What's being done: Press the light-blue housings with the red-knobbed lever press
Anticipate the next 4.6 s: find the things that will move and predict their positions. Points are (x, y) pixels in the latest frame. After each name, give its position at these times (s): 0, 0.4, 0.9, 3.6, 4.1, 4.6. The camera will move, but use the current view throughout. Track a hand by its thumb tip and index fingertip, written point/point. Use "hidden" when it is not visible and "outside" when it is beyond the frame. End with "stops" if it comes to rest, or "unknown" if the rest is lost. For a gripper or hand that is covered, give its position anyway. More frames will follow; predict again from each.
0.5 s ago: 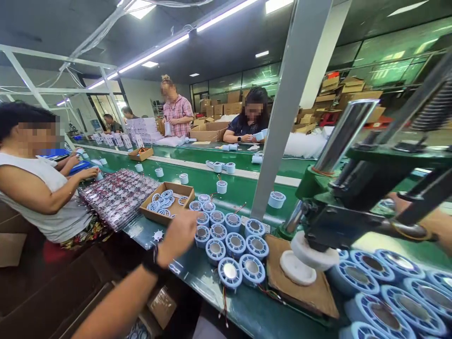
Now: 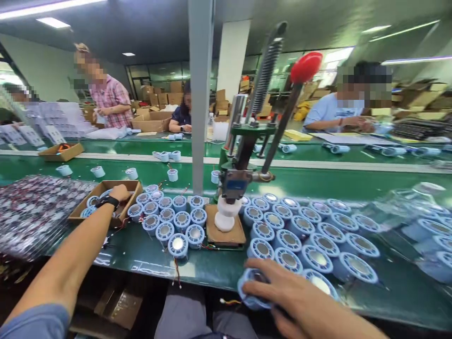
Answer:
light-blue round housing: (253, 287) (226, 264) (227, 263) (149, 254) (152, 247) (152, 247)
light-blue slotted ring cover: hidden (205, 249) (226, 260) hidden hidden hidden
left hand: (136, 186)/(131, 190) (195, 250)/(200, 251) (224, 273)/(231, 262) (154, 255)/(146, 240) (103, 209)/(105, 205) (99, 197)/(102, 196)
right hand: (288, 302)/(247, 287) (230, 280)/(220, 251) (229, 276)/(228, 245) unknown

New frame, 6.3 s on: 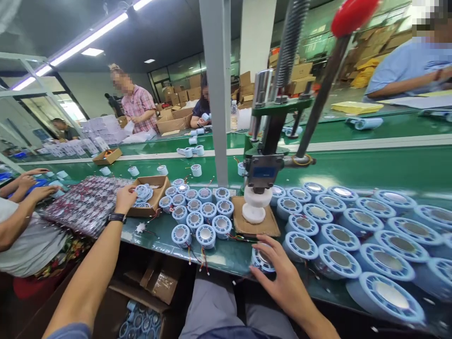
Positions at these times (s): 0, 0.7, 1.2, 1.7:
light-blue round housing: (263, 261) (256, 249) stops
light-blue slotted ring cover: (143, 193) (256, 247) stops
left hand: (135, 192)/(137, 189) (253, 253)/(252, 233) (260, 263)/(256, 237) (260, 262)/(253, 236)
right hand: (254, 262)/(252, 247) (260, 262)/(250, 237) (261, 263)/(263, 230) (263, 266)/(255, 232)

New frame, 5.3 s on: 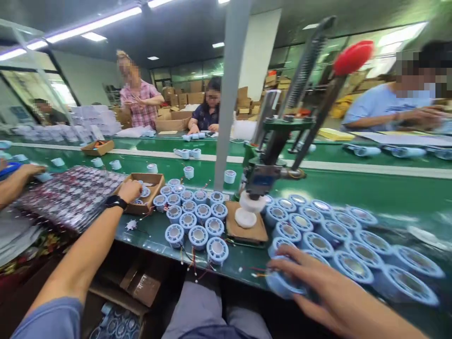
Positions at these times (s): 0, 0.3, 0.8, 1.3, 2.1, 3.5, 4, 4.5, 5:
red-knobbed press lever: (323, 110) (323, 110) (323, 110) (323, 110) (323, 110) (315, 111) (365, 193) (332, 114) (327, 110)
light-blue round housing: (285, 278) (260, 260) (263, 264) (264, 265) (268, 275) (252, 214) (248, 211) (249, 211) (257, 259)
light-blue slotted ring cover: hidden (144, 188) (262, 262) (264, 263) (268, 272) hidden hidden hidden hidden
right hand: (294, 282)/(269, 261) (271, 279)/(246, 264) (260, 271)/(261, 243) (268, 280)/(258, 244) (285, 286)/(266, 240) (340, 34)/(310, 52) (377, 216)/(353, 183) (368, 37)/(347, 55) (309, 205)/(311, 170)

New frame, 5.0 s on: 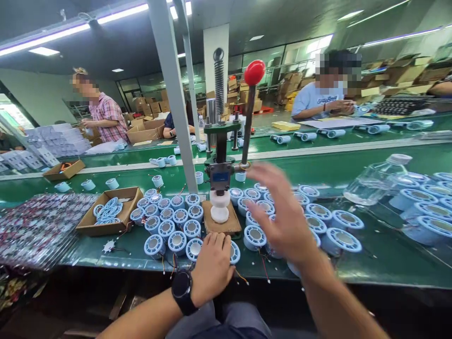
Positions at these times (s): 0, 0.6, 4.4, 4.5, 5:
light-blue round housing: (154, 247) (154, 247) (136, 243) (141, 243) (141, 243)
light-blue round housing: (194, 249) (178, 252) hidden (172, 257) (173, 253)
light-blue round housing: (232, 252) (198, 255) (178, 235) stops
left hand: (232, 268)/(235, 240) (189, 265)/(191, 247) (177, 255)/(178, 240) (176, 255)/(174, 237) (166, 242)/(169, 231)
right hand: (248, 196)/(240, 167) (205, 271)/(193, 242) (141, 250)/(131, 245) (163, 240)/(155, 233) (174, 276)/(168, 236)

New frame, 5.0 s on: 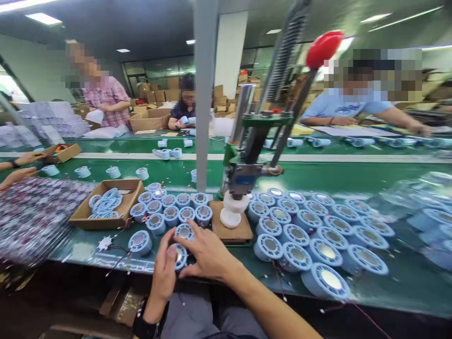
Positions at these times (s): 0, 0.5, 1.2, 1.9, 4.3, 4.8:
light-blue round housing: (177, 256) (192, 267) (235, 302) outside hidden hidden
light-blue round housing: (185, 234) (200, 240) (235, 266) (422, 267) hidden hidden
light-blue round housing: hidden hidden (188, 218) (188, 218) (203, 222) (199, 242)
light-blue round housing: hidden hidden hidden (185, 215) (184, 225) (182, 234)
left hand: (171, 245)/(173, 231) (176, 239)/(179, 228) (195, 242)/(197, 232) (202, 227)/(202, 210) (198, 238)/(203, 227) (208, 252)/(207, 234)
right hand: (177, 283)/(172, 237) (186, 288)/(189, 247) (227, 329)/(225, 275) (399, 267)/(419, 253) unknown

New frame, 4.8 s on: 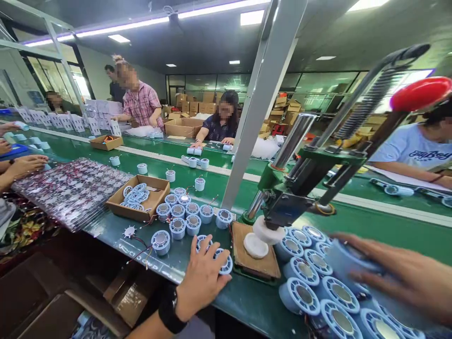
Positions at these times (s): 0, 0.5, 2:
light-blue round housing: (350, 264) (200, 243) hidden
light-blue round housing: (223, 261) (213, 292) (240, 270)
light-blue round housing: (203, 245) (192, 263) (217, 276)
left hand: (229, 274)/(230, 254) (218, 301)/(221, 277) (221, 277)/(221, 248)
right hand: (335, 272)/(320, 239) (204, 252)/(191, 233) (210, 310)/(219, 258)

